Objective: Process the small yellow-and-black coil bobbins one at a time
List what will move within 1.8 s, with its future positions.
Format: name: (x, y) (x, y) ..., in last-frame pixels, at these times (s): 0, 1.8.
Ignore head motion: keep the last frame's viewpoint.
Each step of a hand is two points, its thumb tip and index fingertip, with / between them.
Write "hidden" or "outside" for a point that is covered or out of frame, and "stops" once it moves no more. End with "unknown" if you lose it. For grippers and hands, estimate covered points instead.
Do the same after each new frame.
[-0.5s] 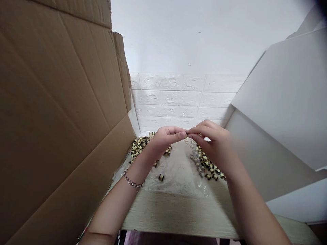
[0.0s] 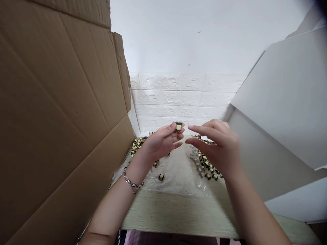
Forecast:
left hand: (175, 122)/(182, 125) (175, 134)/(173, 131)
right hand: (188, 138)/(190, 129) (213, 133)/(213, 131)

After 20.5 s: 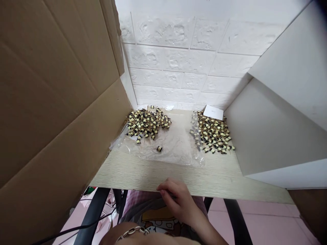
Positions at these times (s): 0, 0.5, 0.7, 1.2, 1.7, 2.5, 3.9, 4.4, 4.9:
yellow-and-black coil bobbin: (159, 149) (159, 149) (159, 149) (159, 149) (159, 148) (160, 147) (178, 119) (180, 126) (174, 120)
crumpled white tissue: hidden hidden hidden (181, 167) (186, 122) (177, 109) (180, 112) stops
right hand: (162, 193)/(156, 194) (162, 194)/(157, 195) (162, 193)/(156, 195) (203, 182)/(201, 156) (186, 123)/(184, 123) (178, 109)/(179, 104) unknown

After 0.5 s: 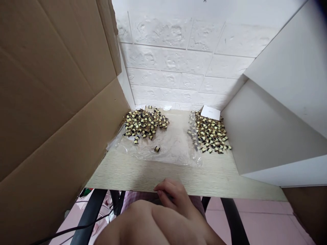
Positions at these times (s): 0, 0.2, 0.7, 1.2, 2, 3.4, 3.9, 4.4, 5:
yellow-and-black coil bobbin: (157, 149) (157, 149) (157, 149) (158, 148) (158, 147) (176, 119) (178, 126) (172, 120) (175, 121)
crumpled white tissue: hidden hidden (179, 167) (184, 123) (175, 109) (177, 111) stops
right hand: (160, 194)/(155, 196) (160, 194)/(154, 195) (201, 182)/(199, 156) (184, 123)/(182, 123) (176, 109)/(177, 105) unknown

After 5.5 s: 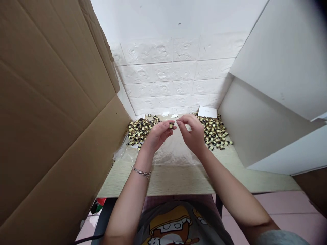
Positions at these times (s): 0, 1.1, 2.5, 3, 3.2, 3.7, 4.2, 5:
yellow-and-black coil bobbin: (171, 126) (172, 129) (170, 126) (168, 125) (169, 125) (173, 110) (172, 119) (174, 115)
left hand: (169, 123)/(175, 122) (172, 125)/(175, 126) (167, 123)/(172, 124) (166, 122)/(170, 123) (167, 122)/(171, 123) (171, 106)/(176, 103) (171, 114)/(174, 112) (177, 121)/(174, 113)

